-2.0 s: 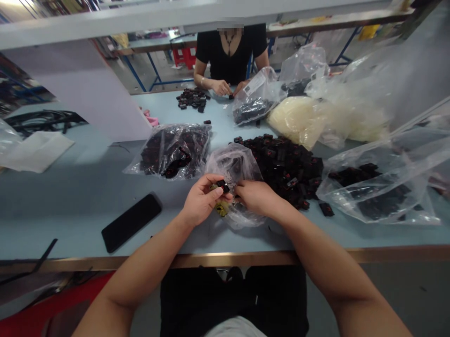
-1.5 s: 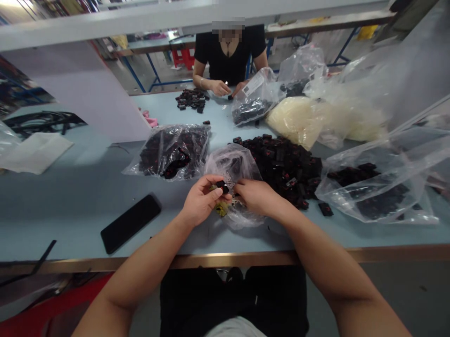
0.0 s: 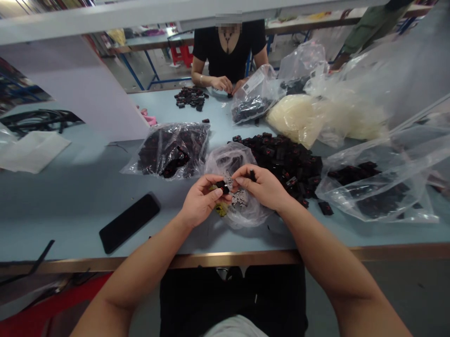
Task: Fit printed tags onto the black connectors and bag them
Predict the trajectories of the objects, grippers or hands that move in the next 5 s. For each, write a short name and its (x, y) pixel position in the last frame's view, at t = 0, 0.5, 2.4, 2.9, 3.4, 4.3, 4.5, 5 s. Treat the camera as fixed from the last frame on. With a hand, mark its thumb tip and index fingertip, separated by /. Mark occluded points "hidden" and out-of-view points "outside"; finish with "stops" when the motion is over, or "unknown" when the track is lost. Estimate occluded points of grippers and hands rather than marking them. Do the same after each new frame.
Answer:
black pen-shaped tool: (252, 175) (244, 177) hidden (250, 179) (251, 179) (250, 184) (247, 187) (251, 182)
left hand: (225, 191)/(221, 181) (225, 192)/(220, 182) (231, 198)/(223, 190) (231, 198)/(222, 188) (231, 199)/(223, 191) (230, 199)/(228, 193) (229, 198)/(228, 194) (228, 197)/(224, 192)

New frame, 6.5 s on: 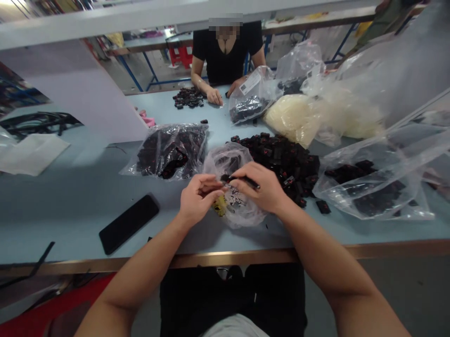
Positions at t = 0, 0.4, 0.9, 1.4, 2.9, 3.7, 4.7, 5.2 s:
black pen-shaped tool: (249, 182) (293, 149) (266, 167) (248, 181) (247, 183) (248, 181) (246, 188) (249, 181)
left hand: (221, 190)/(212, 179) (183, 164)/(181, 160) (181, 172)/(181, 158) (184, 173)/(186, 167) (229, 200)/(221, 187) (221, 190)/(218, 184) (229, 203)/(228, 195) (223, 194)/(223, 187)
right hand: (234, 179)/(233, 179) (284, 142)/(283, 143) (255, 161)/(253, 156) (234, 177)/(234, 177) (230, 187)/(229, 189) (229, 187)/(230, 188) (230, 199)/(233, 199) (230, 190)/(230, 189)

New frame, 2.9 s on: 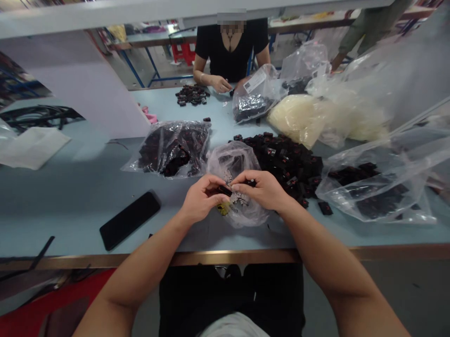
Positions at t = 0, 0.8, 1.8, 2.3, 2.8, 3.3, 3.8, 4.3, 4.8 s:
small black connector: (223, 190) (224, 186) (228, 198) (226, 190) (225, 188) (226, 191) (227, 192) (224, 186) (224, 187)
left hand: (231, 199)/(223, 186) (224, 189)/(220, 182) (231, 202)/(231, 194) (226, 193)/(225, 186) (224, 191)/(222, 184) (226, 193)/(224, 186) (227, 196)/(225, 188) (225, 190)/(220, 182) (225, 193)/(222, 184)
right hand: (233, 185)/(231, 188) (231, 185)/(233, 187) (233, 198)/(235, 198) (233, 189)/(232, 188) (233, 185)/(233, 185) (230, 188)/(231, 191) (227, 192)/(232, 193) (230, 184)/(234, 182) (263, 149)/(248, 173)

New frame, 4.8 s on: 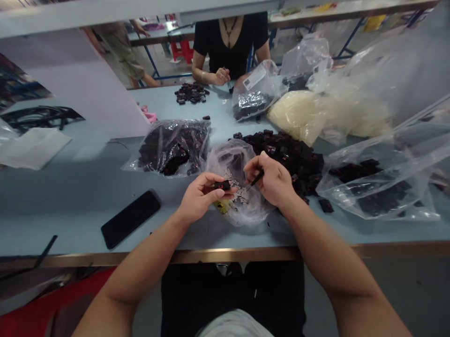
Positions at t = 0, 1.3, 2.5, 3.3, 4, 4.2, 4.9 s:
right hand: (262, 147)/(248, 171) (235, 180)/(237, 184) stops

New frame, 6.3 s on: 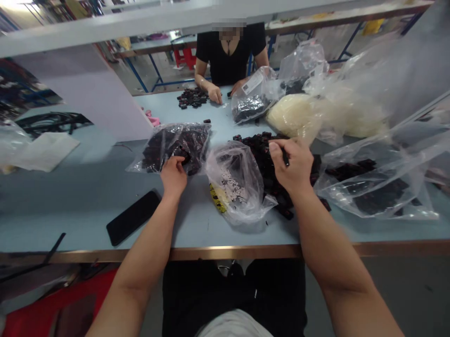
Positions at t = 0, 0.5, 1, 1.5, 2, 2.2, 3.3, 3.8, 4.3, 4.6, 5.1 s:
black pen-shaped tool: (285, 156) (261, 172) (259, 174) (255, 174) hidden hidden (246, 181) (247, 178) (245, 183) stops
small black connector: hidden hidden hidden hidden (204, 172) (206, 174) (221, 183) (219, 184) (223, 188) (223, 189) (224, 194)
left hand: (178, 164)/(185, 160) (186, 169)/(192, 165) (185, 170)/(179, 154) (182, 165)/(184, 156) (210, 173)/(207, 168) (210, 177)/(207, 169) (223, 186)/(218, 183) (221, 186)/(218, 179) (225, 193)/(218, 185) (227, 194)/(219, 186) (231, 201)/(224, 191)
right hand: (272, 144)/(267, 146) (247, 163)/(253, 176) (244, 165)/(250, 178) (243, 167)/(239, 170) (237, 192)/(237, 191) (238, 190)/(237, 191) (230, 181)/(231, 182) (230, 179)/(232, 181) (228, 185)/(231, 188) (228, 186)/(232, 190) (227, 195)/(233, 194)

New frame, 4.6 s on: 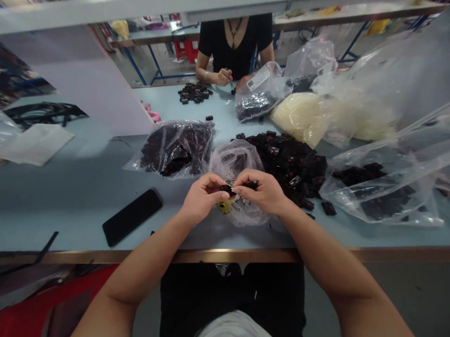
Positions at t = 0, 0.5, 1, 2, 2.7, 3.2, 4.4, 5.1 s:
black pen-shaped tool: (250, 185) (249, 186) (252, 179) (249, 180) (256, 175) (252, 178) (248, 180) (261, 180)
right hand: (232, 187)/(236, 191) (232, 197)/(237, 195) (234, 187)/(237, 187) (238, 184)/(235, 186) (236, 182)/(236, 181) (232, 185)/(235, 185) (230, 186)/(236, 186) (273, 149)/(250, 173)

